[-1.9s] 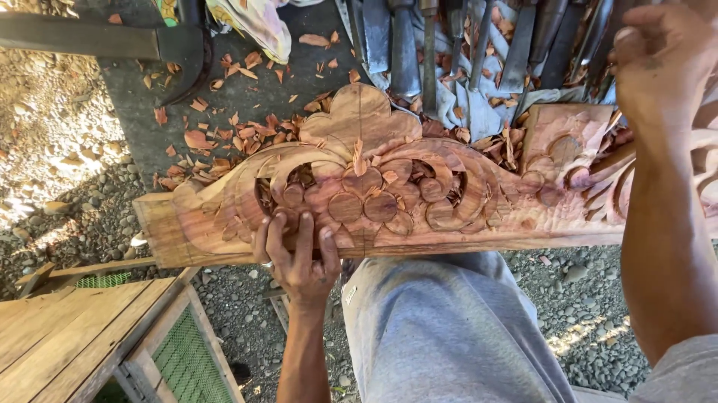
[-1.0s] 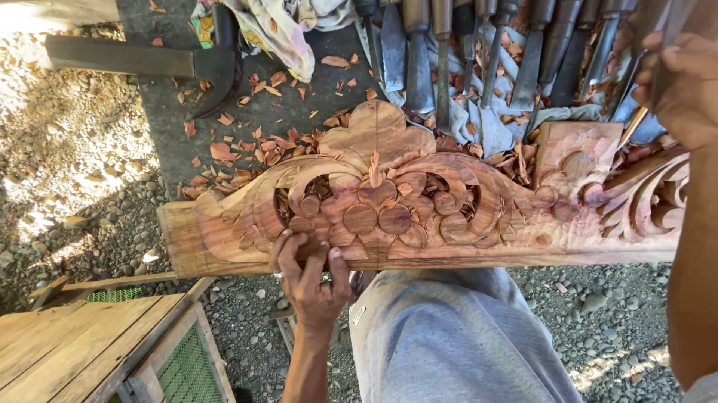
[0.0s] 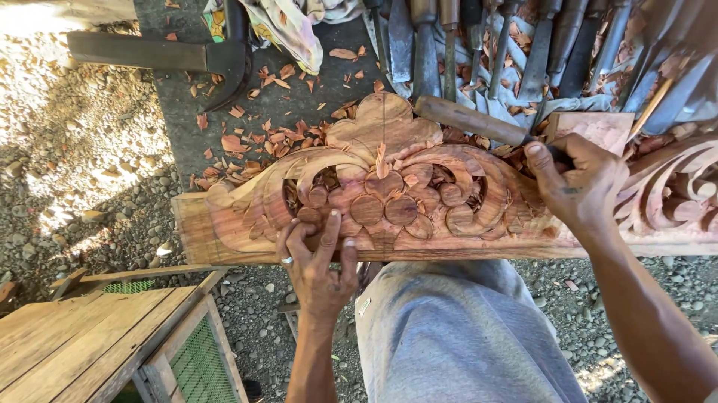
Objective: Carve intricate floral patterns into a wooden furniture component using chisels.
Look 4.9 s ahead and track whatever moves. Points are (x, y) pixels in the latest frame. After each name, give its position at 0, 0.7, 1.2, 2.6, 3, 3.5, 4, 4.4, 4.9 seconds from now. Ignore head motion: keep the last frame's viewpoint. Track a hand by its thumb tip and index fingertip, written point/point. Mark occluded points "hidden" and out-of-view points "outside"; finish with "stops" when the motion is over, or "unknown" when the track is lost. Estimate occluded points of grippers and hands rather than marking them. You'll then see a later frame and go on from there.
wooden-handled carving chisel: (523, 138) (523, 138) (520, 139) (523, 139) (516, 160) (425, 288) (401, 284) (384, 284) (303, 290)
left hand: (348, 243)/(335, 217) (350, 257)/(345, 253) (391, 266)/(368, 235) (343, 299)/(346, 298) (334, 273)/(337, 271) (390, 324)/(379, 291) (393, 325)/(393, 304) (379, 322)/(376, 301) (306, 336)/(300, 305)
right hand: (531, 147)/(548, 160) (529, 146)/(547, 155) (527, 147)/(544, 153) (530, 142)/(550, 158) (529, 157)/(551, 171) (428, 285)/(453, 264) (447, 231)/(444, 210) (434, 207)/(426, 205) (283, 314)/(285, 290)

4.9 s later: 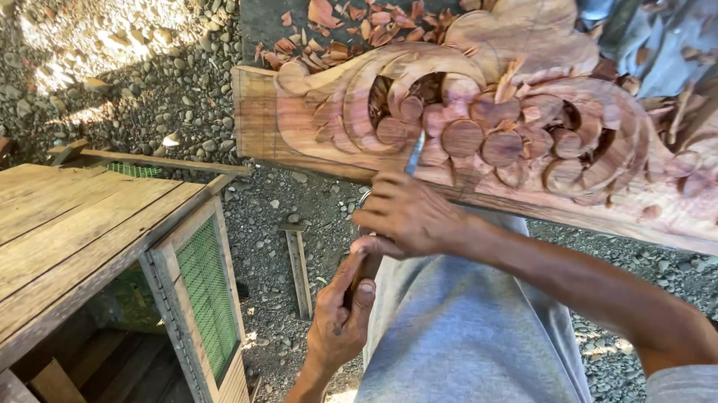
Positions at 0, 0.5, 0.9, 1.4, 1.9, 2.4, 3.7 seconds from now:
wooden-handled carving chisel: (379, 229) (371, 211) (387, 209) (367, 207) (374, 206) (419, 222) (470, 213)
left hand: (369, 282)/(363, 244) (357, 255)/(353, 220) (361, 263)/(360, 227) (355, 258)/(353, 224) (359, 263)/(357, 230) (436, 276)/(418, 242) (417, 269)/(414, 244)
right hand: (360, 253)/(362, 224) (341, 216)/(376, 201) (349, 226)/(374, 204) (341, 221)/(377, 204) (348, 216)/(381, 200) (391, 247)/(413, 218) (449, 214)/(479, 202)

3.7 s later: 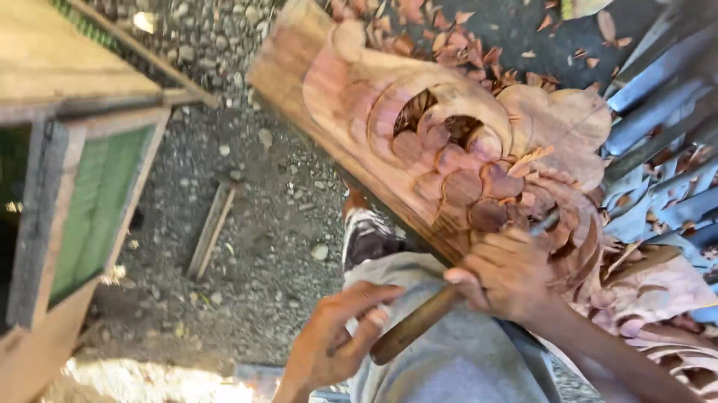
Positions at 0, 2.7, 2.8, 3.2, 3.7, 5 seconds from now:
wooden-handled carving chisel: (462, 287) hidden hidden (672, 371) (460, 309) (450, 257)
left hand: (388, 317)/(399, 289) (461, 233)/(481, 183) (459, 234)/(481, 186) (452, 239)/(464, 207) (410, 331)/(426, 277) (457, 313)/(437, 271)

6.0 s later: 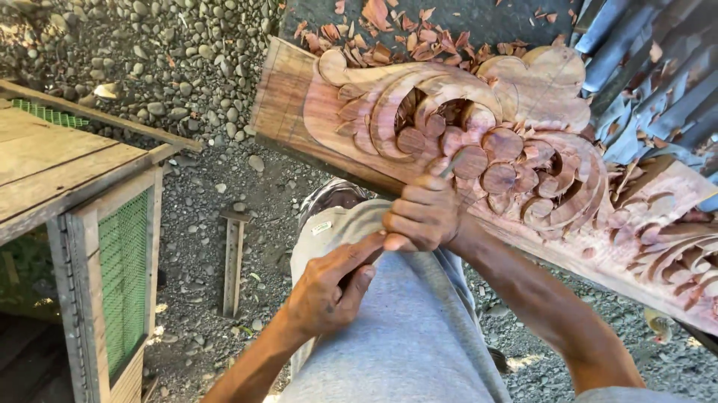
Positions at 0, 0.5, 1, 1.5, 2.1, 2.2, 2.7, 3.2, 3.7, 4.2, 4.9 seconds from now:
wooden-handled carving chisel: (395, 229) (378, 262) (352, 189) (350, 170) (350, 168) (352, 164) (353, 181) (363, 185) (358, 191) (361, 164) (334, 162)
left hand: (371, 268)/(381, 231) (334, 283)/(357, 245) (313, 208)/(344, 173) (315, 172)/(361, 151) (306, 183)/(347, 156) (308, 177)/(354, 152) (306, 204)/(351, 165) (303, 221)/(353, 175) (313, 232)/(347, 181) (315, 178)/(353, 147) (291, 161)/(329, 148)
right hand: (378, 245)/(393, 221) (353, 277)/(371, 252) (327, 198)/(350, 183) (324, 184)/(345, 157) (321, 188)/(346, 161) (321, 184)/(346, 158) (323, 198)/(350, 165) (339, 197)/(360, 173) (338, 212)/(352, 188) (336, 176)/(358, 164) (324, 169)/(342, 145)

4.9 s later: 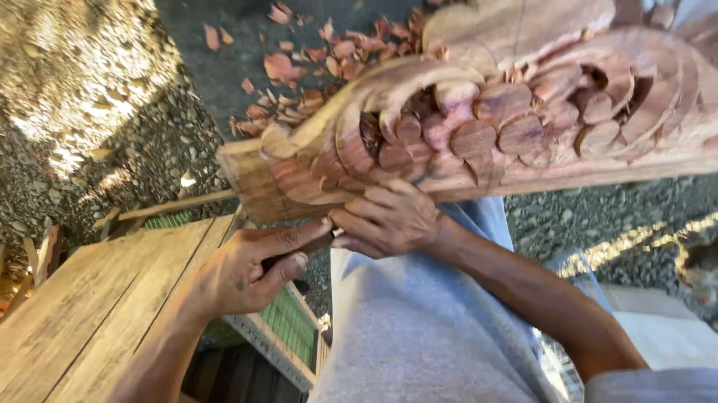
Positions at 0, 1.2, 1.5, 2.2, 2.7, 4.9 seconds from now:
wooden-handled carving chisel: (341, 231) (344, 217) (357, 242) outside outside hidden
left hand: (304, 258)/(328, 223) (306, 253)/(332, 209) (310, 273)/(332, 237) (496, 230)/(456, 187) (532, 256)/(491, 233) (572, 313)/(597, 279)
right hand: (337, 239)/(337, 212) (337, 236)/(342, 210) (351, 263)/(355, 233) outside outside unknown

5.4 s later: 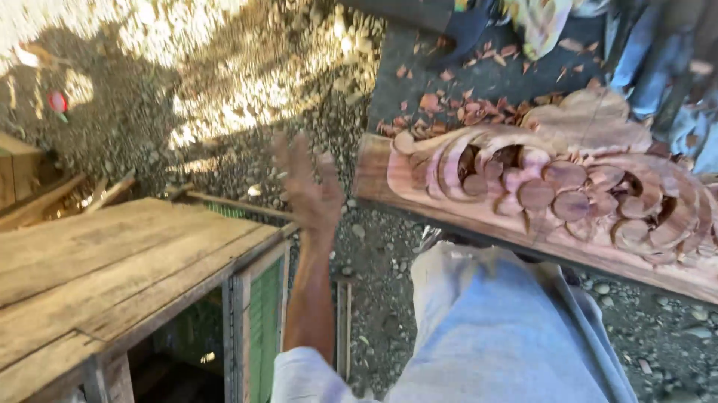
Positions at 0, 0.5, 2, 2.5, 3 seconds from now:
left hand: (336, 163)/(304, 140) (413, 163)/(413, 138) outside outside (674, 307)/(672, 286)

